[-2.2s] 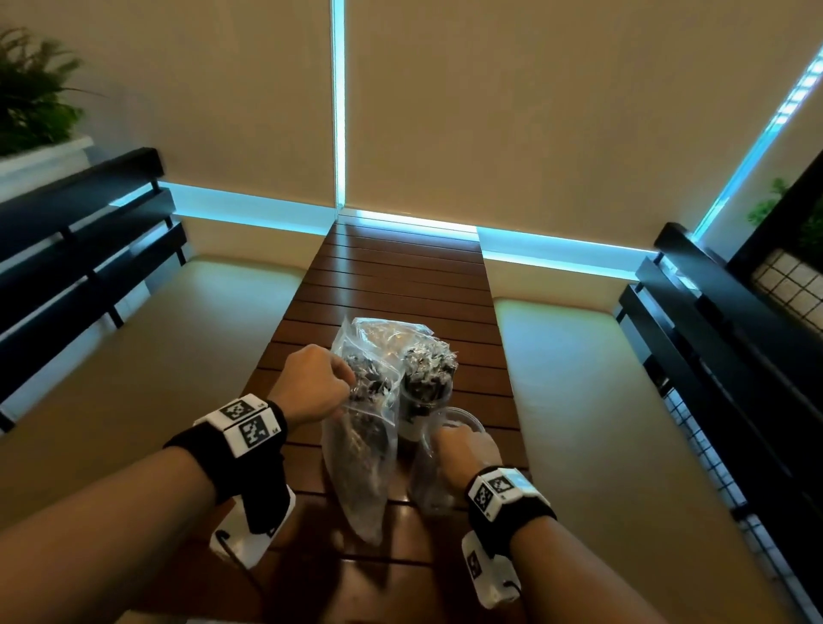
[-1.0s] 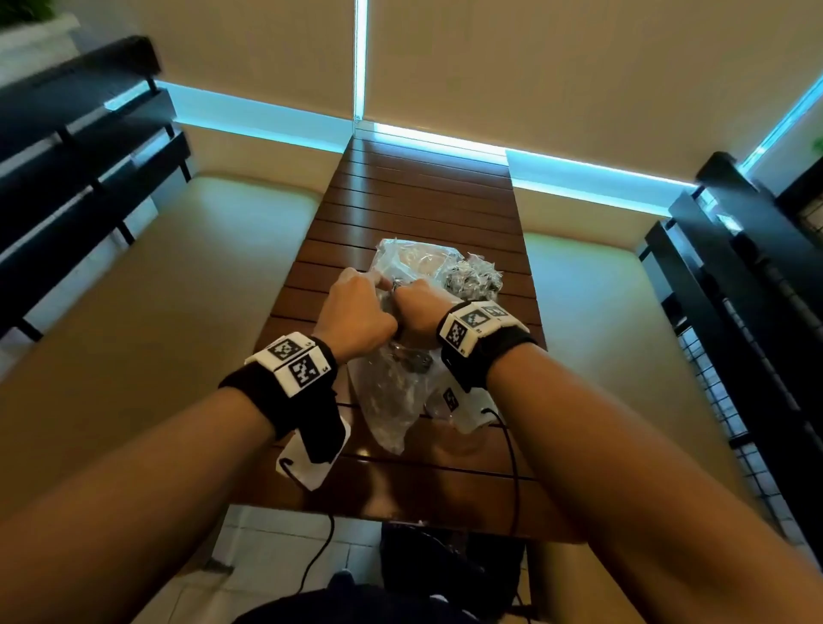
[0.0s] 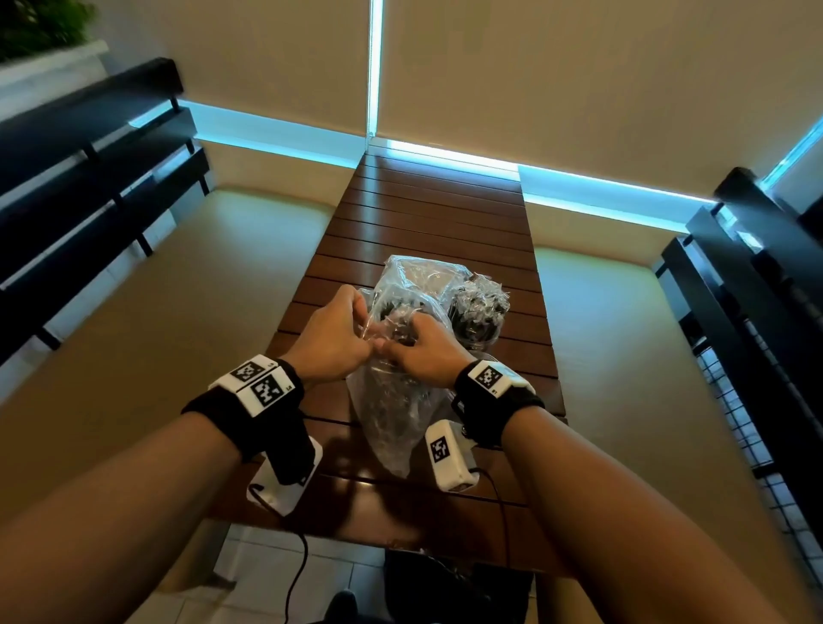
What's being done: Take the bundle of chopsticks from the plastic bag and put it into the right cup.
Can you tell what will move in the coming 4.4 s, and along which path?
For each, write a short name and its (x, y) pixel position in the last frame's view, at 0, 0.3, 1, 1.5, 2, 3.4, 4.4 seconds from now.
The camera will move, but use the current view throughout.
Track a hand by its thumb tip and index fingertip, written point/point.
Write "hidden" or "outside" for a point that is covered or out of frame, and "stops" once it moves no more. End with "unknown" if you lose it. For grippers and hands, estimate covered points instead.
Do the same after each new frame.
clear plastic bag: (392, 396) (388, 397) (381, 354) (392, 350) (423, 336) stops
bundle of wrapped black chopsticks: (399, 328) (417, 291) (468, 246) (520, 178) (537, 149) (527, 169) (524, 306)
left hand: (386, 346)/(365, 319) (367, 295)/(368, 288) (379, 282)/(396, 282) (424, 261)/(428, 237) (484, 223)/(482, 221) (435, 132)/(449, 188) (550, 302)/(568, 240)
right hand: (369, 340)/(379, 339) (411, 260)/(415, 265) (488, 169)/(503, 189) (569, 87)/(588, 90) (517, 83)/(546, 95) (474, 172)/(489, 194) (481, 314)/(486, 317)

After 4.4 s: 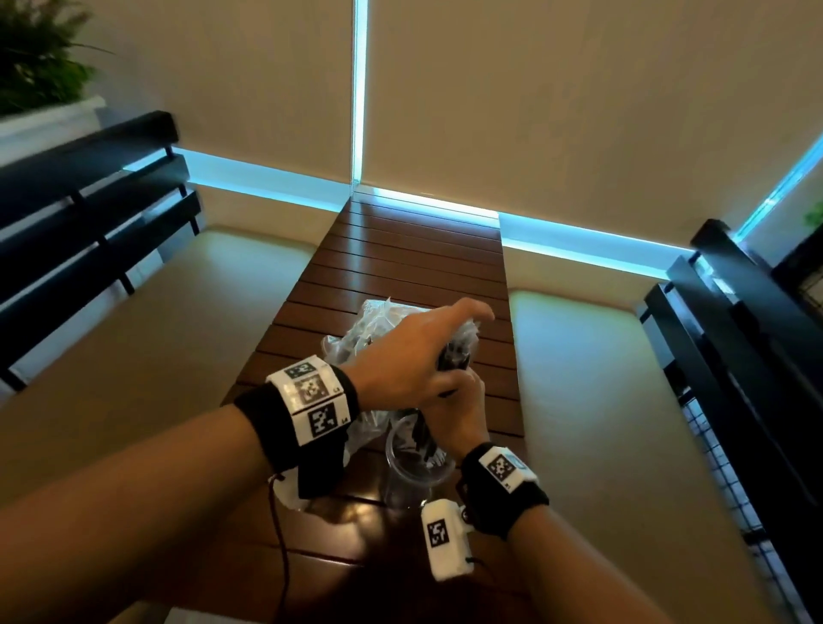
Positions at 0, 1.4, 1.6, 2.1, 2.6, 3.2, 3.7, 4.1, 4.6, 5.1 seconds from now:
clear plastic bag: (360, 418) (343, 414) (337, 417) (322, 414) (316, 395) (319, 410) (334, 403) (356, 395) (350, 403) (353, 412)
bundle of wrapped black chopsticks: (444, 386) (412, 447) stops
bundle of wrapped black chopsticks: hidden hidden hidden (347, 374) (334, 350) (336, 352) (360, 300) (380, 289) (461, 254) (490, 341)
left hand: (475, 380)/(492, 316) (361, 361)/(335, 338) (343, 360)/(338, 362) (319, 361)/(317, 355) (284, 330)/(287, 318) (305, 341)/(299, 338) (367, 352)/(362, 293) (392, 316)/(392, 309) (396, 379)/(384, 340) (393, 383)/(386, 345)
right hand: (419, 382)/(420, 388) (387, 348)/(382, 348) (354, 386)/(358, 363) (355, 386)/(360, 385) (339, 348)/(342, 343) (316, 362)/(323, 354) (360, 251)/(364, 258) (350, 268)/(366, 269) (474, 158)/(472, 200) (497, 248)/(499, 296)

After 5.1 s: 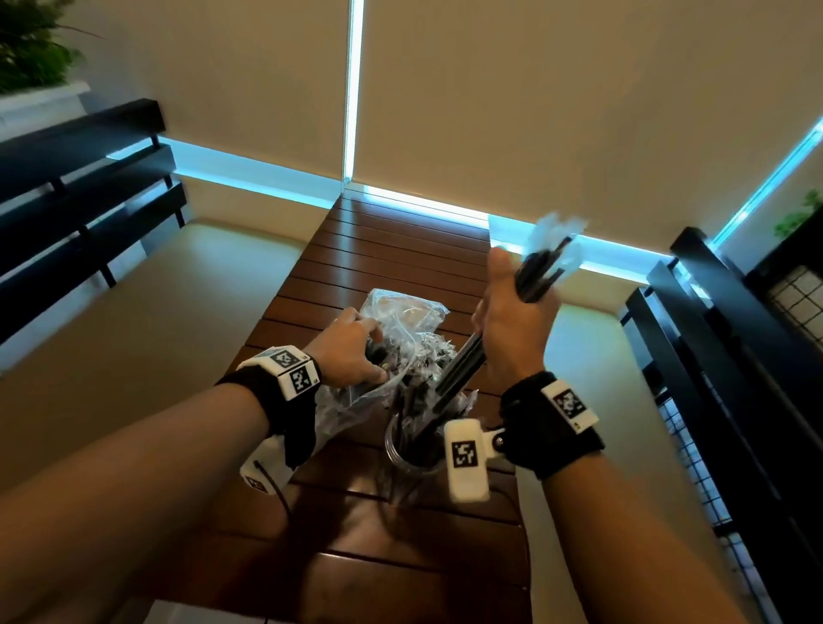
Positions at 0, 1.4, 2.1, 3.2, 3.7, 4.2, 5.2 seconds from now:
clear plastic bag: (347, 405) (343, 417) (323, 418) (315, 417) (303, 418) (323, 394) (316, 398)
bundle of wrapped black chopsticks: (486, 335) (412, 425) hidden hidden hidden hidden hidden
bundle of wrapped black chopsticks: hidden hidden hidden (347, 347) (344, 343) (443, 298) (440, 389)
left hand: (388, 377)/(381, 339) (381, 384)/(379, 354) (347, 320)/(347, 330) (339, 375)/(339, 334) (333, 359)/(339, 303) (319, 339)/(320, 313) (319, 336)/(317, 314)
right hand: (494, 246)/(495, 292) (409, 407)/(410, 386) (357, 363)/(359, 350) (352, 357)/(350, 352) (321, 319)/(332, 332) (473, 217)/(477, 223) (428, 347)/(449, 380)

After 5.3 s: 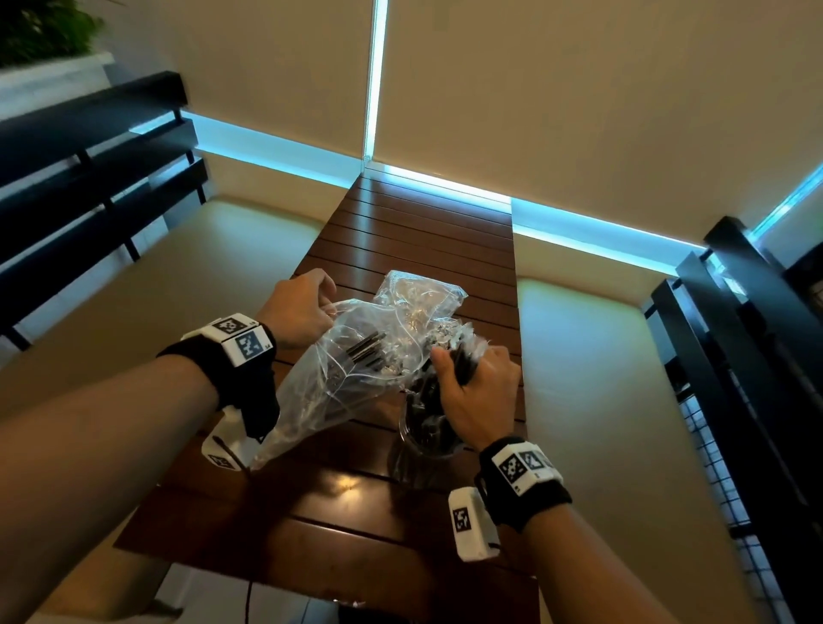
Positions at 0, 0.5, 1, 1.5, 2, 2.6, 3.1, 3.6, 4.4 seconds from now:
clear plastic bag: (332, 376) (337, 378) (339, 377) (321, 373) (312, 363) (311, 381) (326, 408) (332, 412) (349, 411)
bundle of wrapped black chopsticks: (450, 386) (436, 403) (424, 412) hidden hidden hidden hidden hidden hidden
bundle of wrapped black chopsticks: hidden hidden hidden hidden hidden (343, 313) (357, 309) (406, 302) (518, 351)
bundle of wrapped black chopsticks: hidden hidden hidden hidden hidden hidden (331, 296) (353, 294) (350, 318)
left hand: (338, 318)/(335, 295) (341, 321)/(343, 298) (333, 315)/(335, 295) (320, 301)/(337, 296) (309, 290)/(323, 296) (334, 343)/(341, 309) (352, 316)/(343, 311) (367, 313)/(353, 310) (364, 335)/(353, 331)
right hand: (437, 348)/(455, 379) (428, 323)/(431, 300) (404, 396)/(408, 395) (368, 341)/(360, 336) (361, 342)/(367, 342) (342, 314)/(349, 309) (349, 270)/(348, 280) (413, 197)/(413, 240) (650, 265)/(566, 303)

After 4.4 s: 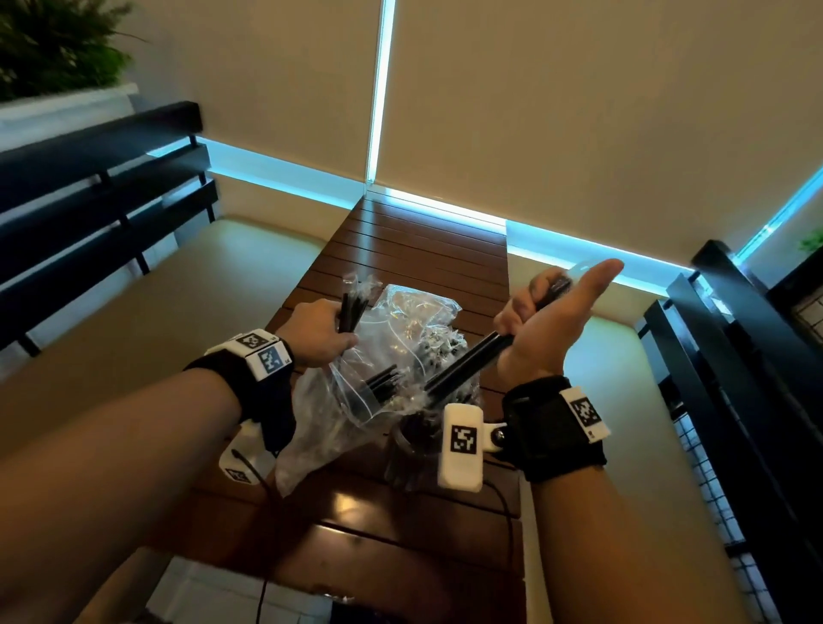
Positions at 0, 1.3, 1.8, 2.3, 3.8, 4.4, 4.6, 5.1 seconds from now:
clear plastic bag: (345, 405) (320, 388) (328, 388) (326, 385) (320, 391) (316, 391) (323, 391) (333, 396)
bundle of wrapped black chopsticks: (495, 342) (427, 372) (419, 408) (423, 401) hidden hidden hidden hidden
bundle of wrapped black chopsticks: (348, 319) (316, 304) (326, 305) (328, 307) (476, 323) (505, 325) (464, 321) (501, 334)
left hand: (360, 335)/(350, 331) (328, 316)/(322, 313) (336, 320)/(331, 318) (339, 324)/(334, 321) (328, 339)/(317, 327) (328, 341)/(317, 330) (332, 342)/(320, 331) (352, 340)/(344, 331)
right hand: (607, 266)/(536, 299) (449, 320)/(429, 351) (401, 332)/(411, 307) (403, 383)/(408, 352) (529, 272)/(523, 273) (576, 288)/(582, 286) (519, 272)/(519, 271) (562, 279)/(563, 279)

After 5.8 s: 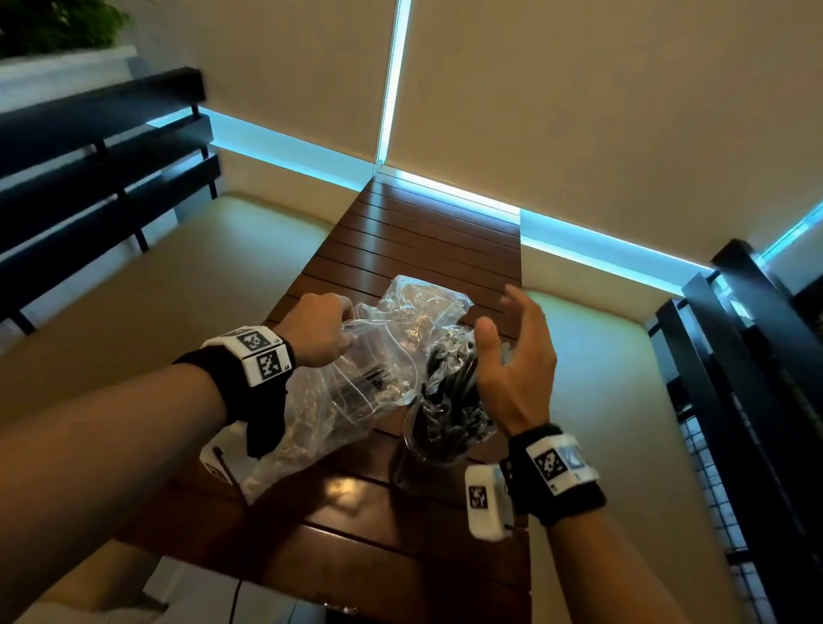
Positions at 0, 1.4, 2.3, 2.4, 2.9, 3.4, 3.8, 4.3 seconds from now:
clear plastic bag: (334, 399) (315, 384) (336, 388) (337, 389) (341, 401) (354, 380) (350, 386) (345, 383)
bundle of wrapped black chopsticks: hidden hidden (359, 337) (365, 334) (416, 307) (554, 291) (531, 345) (473, 372)
left hand: (357, 336)/(352, 328) (351, 297)/(347, 307) (359, 297)/(351, 311) (364, 298)/(353, 319) (399, 291)/(417, 287) (336, 304)/(364, 300) (341, 309)/(369, 307) (336, 308)/(362, 306)
right hand: (485, 320)/(498, 296) (346, 380)/(361, 351) (359, 335)/(375, 334) (367, 317)/(381, 327) (447, 233)/(435, 252) (644, 184)/(624, 211) (600, 253)/(594, 280) (479, 303)/(480, 324)

